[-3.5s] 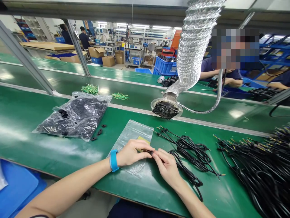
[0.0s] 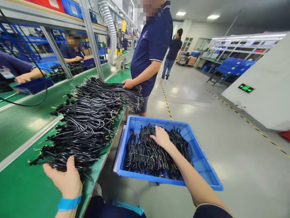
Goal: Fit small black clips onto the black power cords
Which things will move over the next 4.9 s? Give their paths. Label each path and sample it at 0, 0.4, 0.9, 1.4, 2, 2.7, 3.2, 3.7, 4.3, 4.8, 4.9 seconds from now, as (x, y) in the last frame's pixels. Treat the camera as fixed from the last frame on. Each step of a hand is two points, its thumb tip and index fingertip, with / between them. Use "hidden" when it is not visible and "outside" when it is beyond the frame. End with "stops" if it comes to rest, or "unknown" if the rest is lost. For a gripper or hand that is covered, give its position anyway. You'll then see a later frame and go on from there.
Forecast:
tied bundle of black power cords: (152, 150) (152, 150) (152, 150) (152, 150) (149, 149) (148, 147) (144, 150) (144, 142) (153, 139) (143, 140) (136, 141)
right hand: (151, 136)/(153, 127) (145, 136)/(146, 131) (139, 137)/(144, 132) (137, 133)/(141, 127) (140, 138)/(145, 128) (144, 136)/(148, 128) (134, 134)/(137, 137) (138, 135)/(141, 130) (160, 129)/(151, 128) (154, 120)/(141, 118) (148, 118)/(137, 117)

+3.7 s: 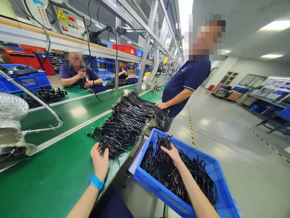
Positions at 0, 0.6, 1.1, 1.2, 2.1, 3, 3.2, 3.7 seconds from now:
tied bundle of black power cords: (165, 155) (178, 151) (172, 145) (167, 144) (63, 148) (68, 153) stops
tied bundle of black power cords: hidden hidden hidden hidden (176, 167) (178, 169) (175, 166) (179, 159)
left hand: (107, 148)/(99, 141) (107, 148)/(97, 141) (107, 149)/(100, 142) (107, 148)/(100, 141) (65, 151)/(55, 132) unknown
right hand: (161, 146)/(163, 143) (187, 144)/(176, 143) (184, 134)/(172, 130) (180, 130)/(170, 127) (98, 163)/(92, 151) (166, 157)/(174, 149) (169, 158)/(176, 148) (174, 150)/(189, 141)

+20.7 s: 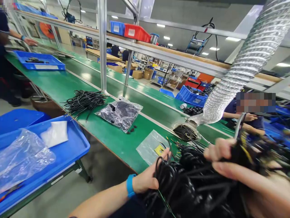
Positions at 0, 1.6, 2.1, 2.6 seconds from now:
large bundle of black power cords: (202, 182) hidden (172, 131) (172, 131)
right hand: (211, 159)/(225, 157) (202, 158)/(188, 154) outside outside

